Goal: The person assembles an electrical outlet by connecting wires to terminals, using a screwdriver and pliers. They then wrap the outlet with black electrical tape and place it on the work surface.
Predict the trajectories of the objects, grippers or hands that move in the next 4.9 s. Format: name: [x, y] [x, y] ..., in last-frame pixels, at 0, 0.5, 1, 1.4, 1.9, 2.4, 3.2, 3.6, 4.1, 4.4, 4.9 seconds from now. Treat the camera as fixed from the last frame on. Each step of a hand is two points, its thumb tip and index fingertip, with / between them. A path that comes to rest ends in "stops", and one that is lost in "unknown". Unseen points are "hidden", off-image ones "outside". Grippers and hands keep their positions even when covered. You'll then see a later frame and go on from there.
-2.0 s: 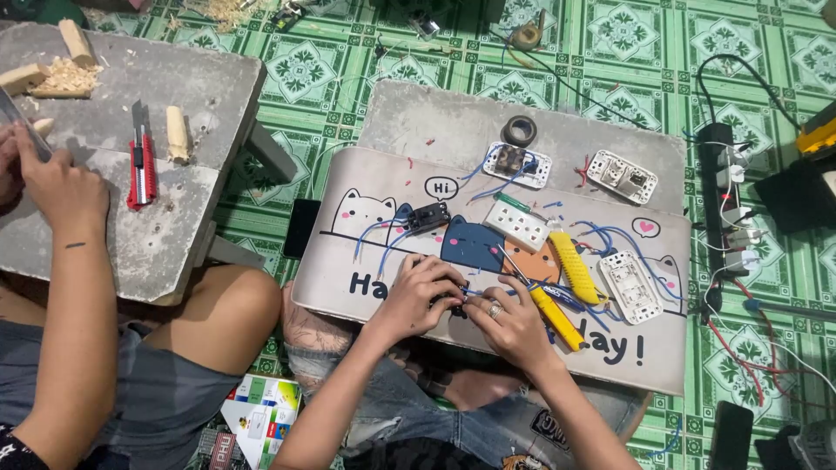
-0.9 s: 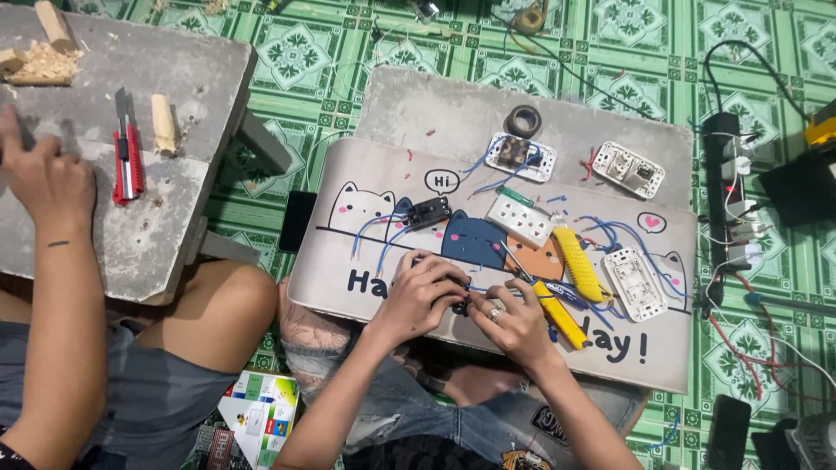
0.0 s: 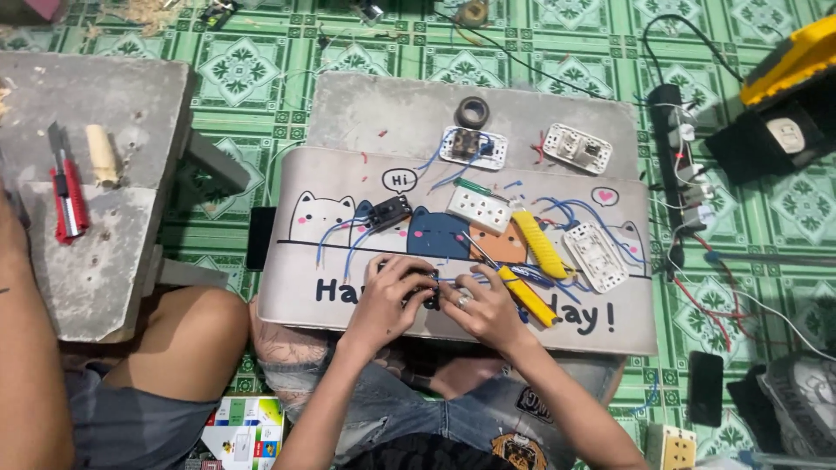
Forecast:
black knife switch with brass contacts and blue wires: [421, 283] [428, 279] [420, 288] [433, 295] [430, 291] [428, 282] [446, 308] [446, 308] [446, 308] [446, 308] [441, 300]
left hand: [432, 291]/[433, 289] [444, 284]/[430, 272] [437, 300]/[435, 263] [440, 295]/[436, 282] [436, 293]/[439, 289] [440, 286]/[445, 261] [440, 280]/[396, 250] [431, 260]/[404, 215] [433, 267]/[415, 261] [435, 259]/[422, 261] [439, 258]/[435, 252]
right hand: [436, 299]/[441, 299] [475, 249]/[478, 252] [482, 280]/[478, 287] [460, 309]/[463, 312] [463, 306]/[460, 305] [465, 275]/[461, 280] [412, 244]/[402, 242] [416, 251]/[401, 228] [433, 250]/[419, 240] [426, 262]/[421, 260] [425, 332]/[458, 296]

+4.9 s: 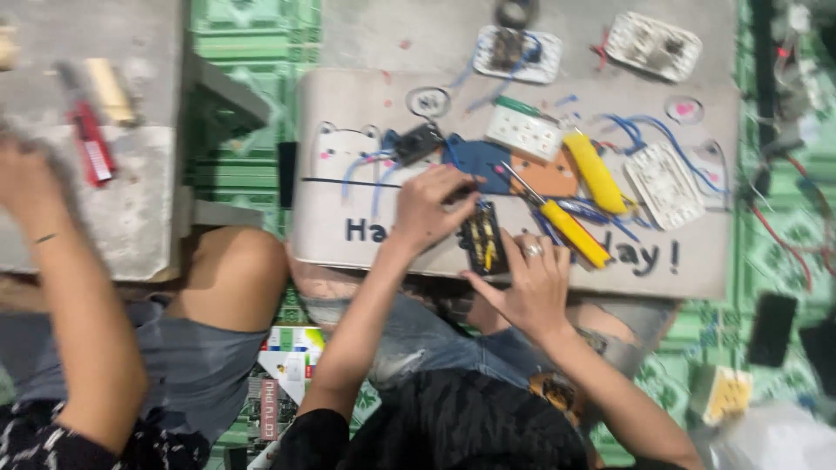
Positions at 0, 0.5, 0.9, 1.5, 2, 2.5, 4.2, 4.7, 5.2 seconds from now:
black knife switch with brass contacts and blue wires: [483, 239] [497, 236] [510, 240] [519, 238] [515, 241] [510, 240] hidden hidden [501, 254]
yellow and red screwdriver: [564, 226] [564, 226] [564, 226] [573, 226] [608, 237] [576, 239] hidden hidden [587, 184]
left hand: [481, 193]/[477, 186] [470, 204]/[468, 199] [477, 223]/[483, 225] [480, 218]/[489, 215] [476, 215]/[483, 208] [476, 216]/[484, 211] [480, 215]/[483, 187] [482, 221]/[491, 208] [475, 221]/[483, 214]
right hand: [465, 272]/[503, 234] [509, 265]/[516, 214] [530, 269]/[528, 230] [593, 251]/[605, 232] [634, 258]/[653, 234] [587, 256]/[611, 217] unknown

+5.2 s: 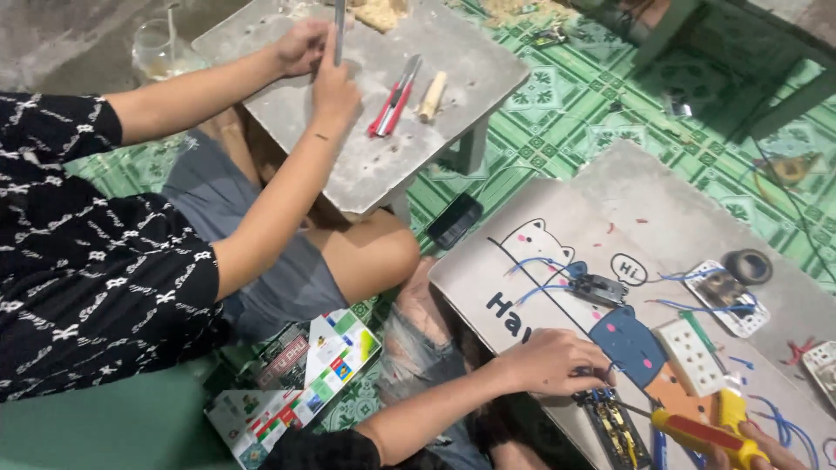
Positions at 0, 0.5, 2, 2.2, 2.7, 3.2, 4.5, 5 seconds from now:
black knife switch with brass contacts and blue wires: [614, 428] [619, 431] [634, 419] [633, 419] [628, 418] [625, 417] [627, 437] [625, 432]
yellow and red screwdriver: [695, 432] [705, 432] [729, 434] [730, 436] [726, 434] [730, 436] outside [736, 461]
right hand: [767, 464]/[787, 420] [730, 435]/[773, 447] [734, 460]/[759, 444] [739, 469]/[731, 436] [685, 443]/[730, 428] [721, 441]/[741, 446] outside outside

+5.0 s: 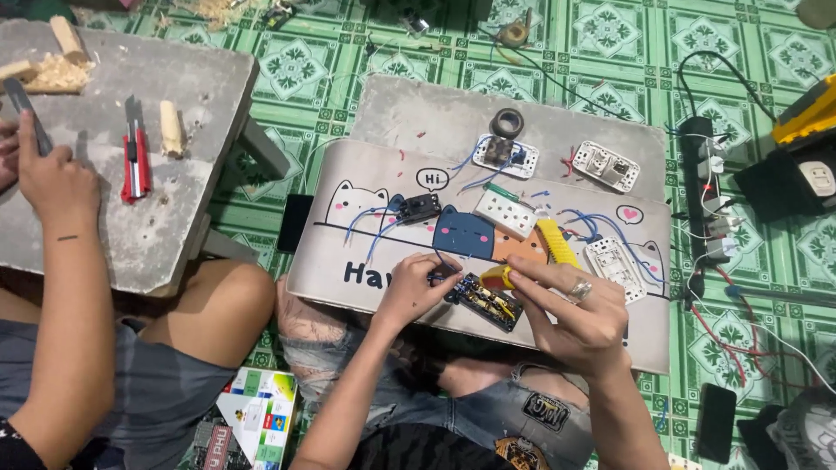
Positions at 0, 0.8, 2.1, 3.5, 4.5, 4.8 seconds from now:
yellow and red screwdriver: [496, 278] [507, 273] [505, 271] [518, 267] [497, 269] [502, 272]
left hand: [460, 275]/[460, 271] [458, 275]/[460, 270] [465, 271]/[465, 263] [494, 342]/[475, 267] stops
right hand: [511, 279]/[500, 282] [518, 283]/[520, 275] [518, 280]/[514, 271] [532, 279]/[526, 266] [558, 267]/[530, 257] [490, 288]/[553, 288]

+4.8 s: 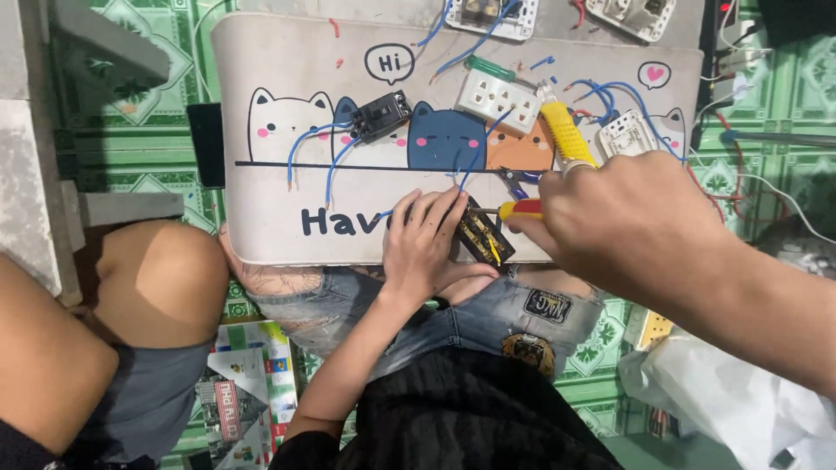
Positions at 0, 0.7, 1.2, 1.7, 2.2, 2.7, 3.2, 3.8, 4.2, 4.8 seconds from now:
black knife switch with brass contacts and blue wires: [482, 235] [474, 240] [479, 238] [471, 235] [463, 232] [469, 230] [476, 227] [472, 232] [469, 236] [476, 243]
left hand: [504, 278]/[464, 193] [495, 286]/[457, 194] [493, 283]/[458, 194] [483, 248]/[466, 197] [500, 265]/[464, 198] [486, 251]/[464, 196] [502, 265]/[466, 197] [457, 239]/[464, 199] [502, 276]/[466, 196] [496, 282]/[459, 196]
right hand: [506, 236]/[590, 225] [510, 231]/[554, 237] [504, 232]/[536, 215] [525, 250]/[520, 232] [541, 221]/[522, 222] [530, 230]/[527, 233] [524, 247]/[527, 253] [535, 234]/[516, 234] [511, 211]/[553, 227] [542, 226]/[553, 221]

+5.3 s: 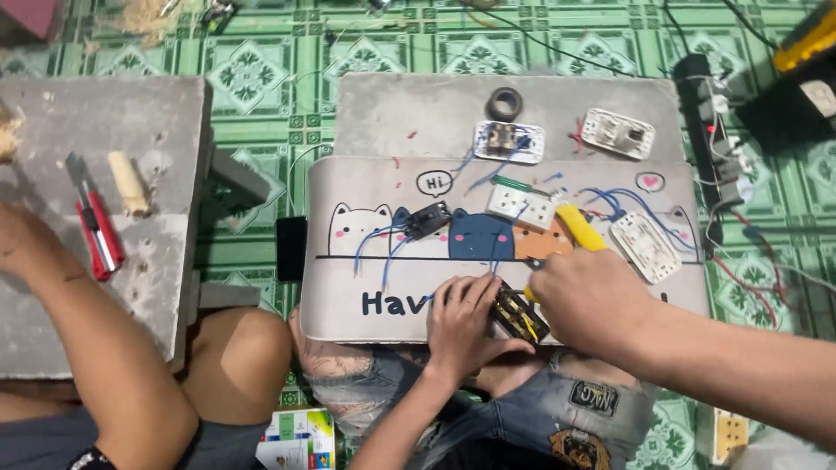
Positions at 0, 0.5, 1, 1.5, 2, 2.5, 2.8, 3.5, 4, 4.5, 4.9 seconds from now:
black knife switch with brass contacts and blue wires: [517, 313] [520, 313] [534, 299] [520, 289] [516, 288] [522, 301] [520, 302] [552, 314] [538, 307] [529, 311] [536, 320]
yellow and red screwdriver: [532, 292] [624, 266] [621, 233] stops
left hand: [535, 350]/[500, 278] [521, 344]/[500, 281] [534, 321]/[516, 275] [500, 307]/[500, 271] [476, 292]/[462, 255] [491, 297]/[490, 288] [488, 297]/[492, 287] [496, 323]/[502, 318] [514, 310]/[515, 310] [507, 315]/[512, 301] [519, 324]/[524, 319]
right hand: [555, 299]/[566, 303] [685, 323]/[675, 312] [636, 264]/[640, 234] [533, 306]/[534, 275] [515, 303]/[521, 277] [520, 314]/[531, 296] [517, 314]/[529, 294] [536, 333]/[544, 298] [530, 318]/[528, 296] [519, 322]/[524, 292] [534, 338]/[531, 303]

